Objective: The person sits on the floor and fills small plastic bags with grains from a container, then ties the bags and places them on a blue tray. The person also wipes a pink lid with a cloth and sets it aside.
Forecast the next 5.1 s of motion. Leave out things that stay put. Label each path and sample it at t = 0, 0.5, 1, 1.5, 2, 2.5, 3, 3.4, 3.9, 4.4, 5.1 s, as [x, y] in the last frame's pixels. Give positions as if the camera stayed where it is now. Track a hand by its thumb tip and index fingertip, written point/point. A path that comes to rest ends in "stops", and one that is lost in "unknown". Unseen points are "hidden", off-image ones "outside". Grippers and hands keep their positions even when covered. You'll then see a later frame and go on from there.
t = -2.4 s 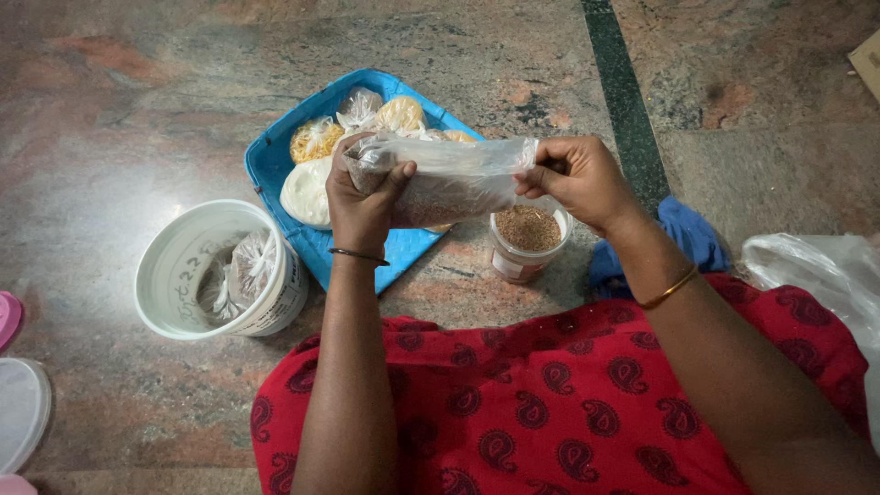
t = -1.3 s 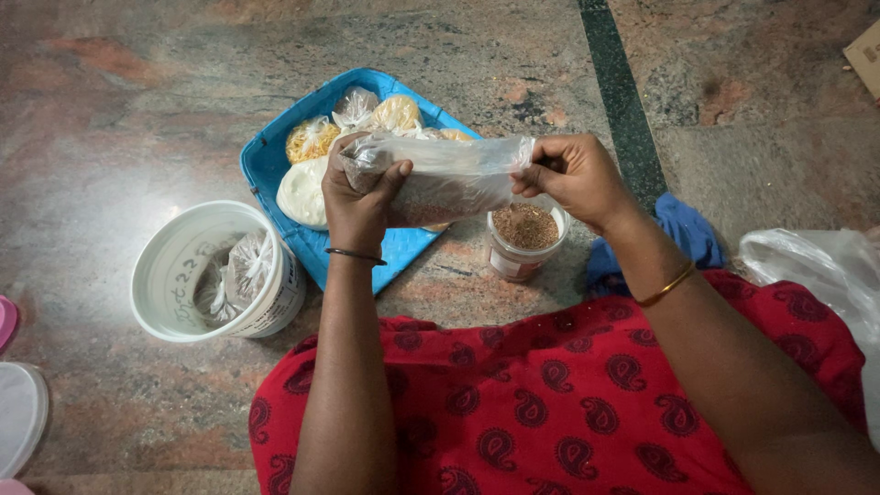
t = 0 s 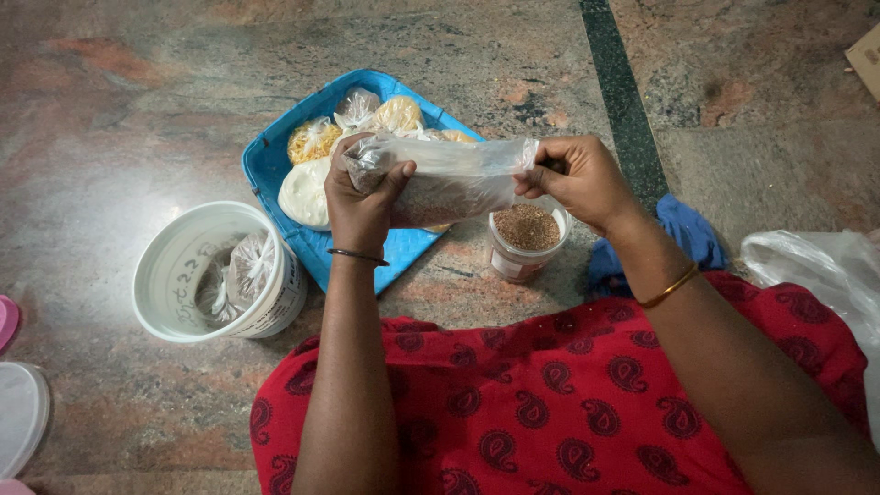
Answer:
left hand: [411, 166]/[381, 141] [413, 166]/[381, 140] [412, 166]/[382, 141] [411, 164]/[380, 138] [411, 165]/[382, 141] [412, 164]/[382, 141] [410, 163]/[382, 141] [412, 164]/[382, 140] [411, 157]/[383, 134] [418, 146]/[396, 124] [416, 149]/[392, 127]

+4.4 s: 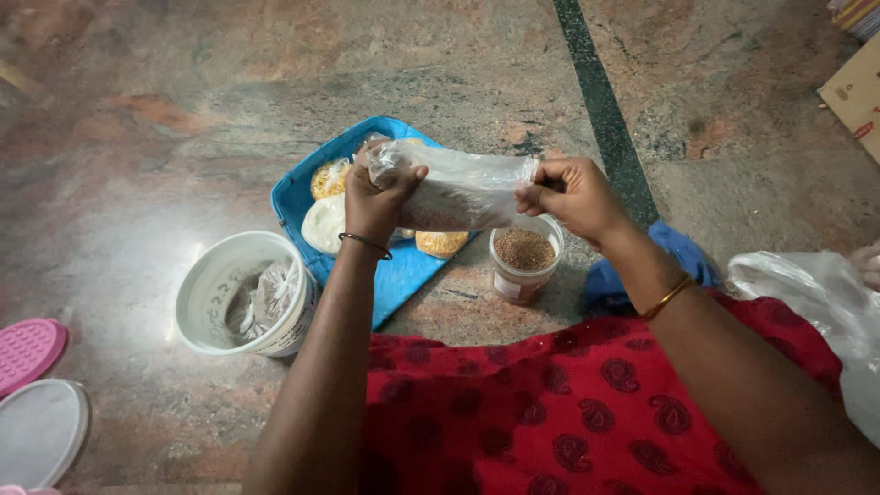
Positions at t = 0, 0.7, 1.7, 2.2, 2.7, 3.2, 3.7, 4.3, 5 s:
left hand: [425, 171]/[406, 152] [423, 173]/[403, 155] [420, 173]/[401, 159] [414, 167]/[402, 160] [410, 166]/[402, 159] stops

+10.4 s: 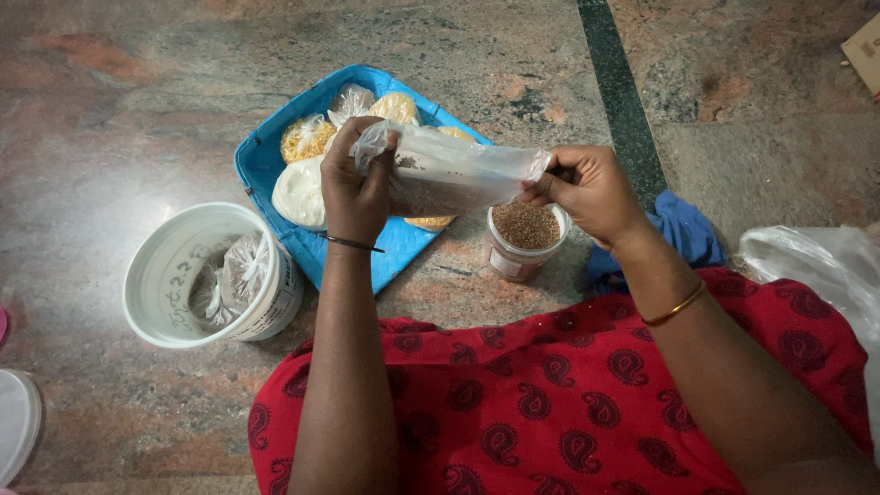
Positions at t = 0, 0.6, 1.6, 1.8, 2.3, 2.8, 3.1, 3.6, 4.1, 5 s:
left hand: [395, 136]/[390, 133] [393, 137]/[391, 134] [404, 170]/[389, 166] [402, 168]/[388, 172] [384, 165]/[387, 156] [377, 163]/[399, 145] [393, 155]/[399, 132] [390, 148]/[398, 124] [387, 143]/[395, 118] [388, 141]/[395, 115]

